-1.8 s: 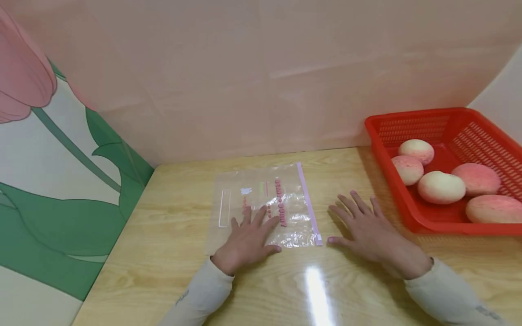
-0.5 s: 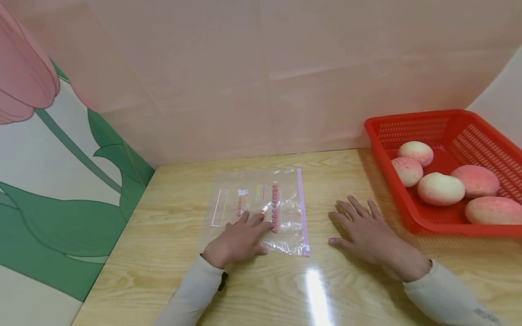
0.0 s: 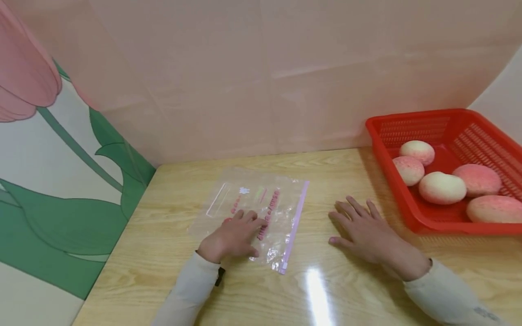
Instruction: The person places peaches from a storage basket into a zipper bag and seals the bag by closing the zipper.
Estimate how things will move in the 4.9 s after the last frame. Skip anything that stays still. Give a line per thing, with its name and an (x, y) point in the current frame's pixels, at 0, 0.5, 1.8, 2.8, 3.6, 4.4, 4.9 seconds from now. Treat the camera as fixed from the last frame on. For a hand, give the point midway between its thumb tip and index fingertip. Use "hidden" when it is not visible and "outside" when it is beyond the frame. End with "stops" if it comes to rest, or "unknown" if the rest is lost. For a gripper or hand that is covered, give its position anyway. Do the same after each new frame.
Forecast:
clear zipper bag with pink zipper: (253, 214) (249, 209) (246, 209) (247, 208) (250, 208) (253, 206) (256, 203)
left hand: (272, 239) (279, 230) (282, 231) (286, 215) (283, 207) (278, 199) (278, 197)
right hand: (339, 227) (339, 227) (326, 233) (304, 233) (304, 232) (303, 233) (302, 236)

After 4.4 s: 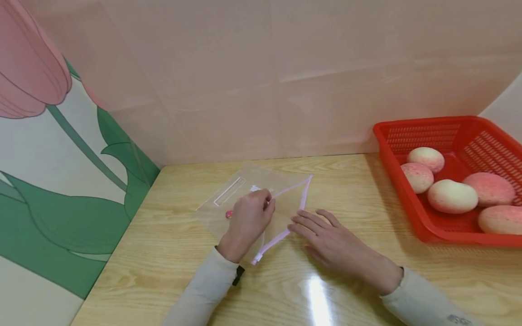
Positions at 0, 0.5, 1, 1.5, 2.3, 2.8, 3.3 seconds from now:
clear zipper bag with pink zipper: (256, 209) (260, 206) (259, 204) (251, 198) (258, 203) stops
left hand: (282, 202) (282, 200) (272, 191) (262, 183) (273, 191) stops
right hand: (307, 238) (306, 241) (307, 243) (307, 243) (311, 239) (320, 230) (366, 193)

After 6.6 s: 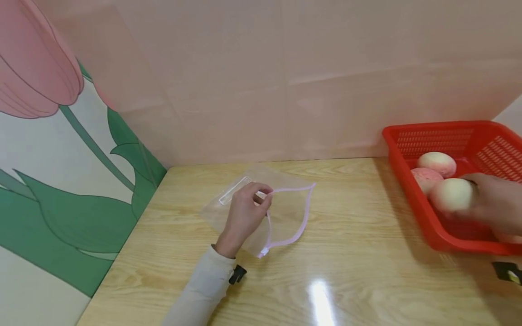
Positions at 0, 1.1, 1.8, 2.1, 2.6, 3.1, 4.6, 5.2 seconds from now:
cream and pink peach: (452, 197) (448, 182) (434, 179) (419, 182) (398, 189) (376, 199) (306, 219) (303, 225)
left hand: (282, 195) (282, 196) (284, 197) (284, 196) (284, 196) (286, 198) (289, 201) (290, 202)
right hand: (459, 202) (458, 183) (442, 178) (424, 182) (401, 191) (383, 200) (314, 221) (312, 226)

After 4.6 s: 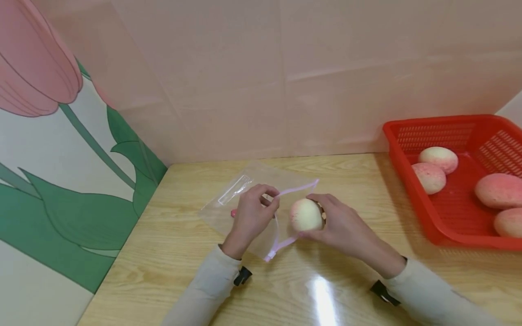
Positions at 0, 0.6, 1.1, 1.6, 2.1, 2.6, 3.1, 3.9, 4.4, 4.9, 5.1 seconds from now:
cream and pink peach: (306, 216) (303, 222) (302, 225) (303, 227) (295, 222) (286, 213) (269, 219) stops
left hand: (289, 198) (290, 198) (290, 200) (289, 198) (289, 198) (288, 197) (276, 189) (271, 187) (273, 189) stops
right hand: (314, 218) (312, 223) (312, 224) (316, 225) (314, 222) (308, 228) (305, 230) (364, 209) (422, 180) (438, 179) (435, 185)

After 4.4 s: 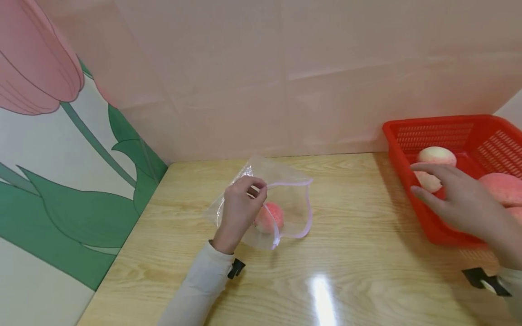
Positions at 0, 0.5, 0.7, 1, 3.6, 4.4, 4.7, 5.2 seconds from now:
pink speckled peach: (427, 178) (427, 178) (424, 176) hidden hidden hidden (442, 186) (443, 180)
right hand: (421, 179) (437, 179) (434, 184) unknown

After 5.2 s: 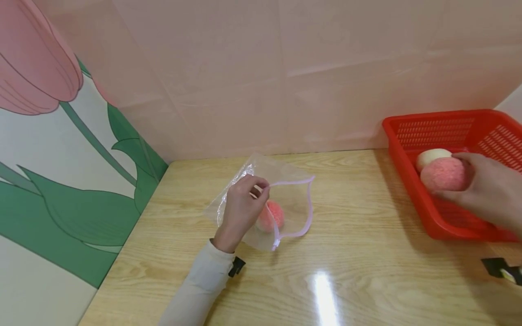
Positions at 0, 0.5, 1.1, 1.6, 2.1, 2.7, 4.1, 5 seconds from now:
pink speckled peach: (443, 177) (443, 173) (431, 174) (371, 201) (348, 208) (330, 213) (289, 215) (288, 214)
right hand: (454, 180) (452, 175) (442, 176) (380, 203) (356, 210) (338, 215) (297, 214) (299, 211)

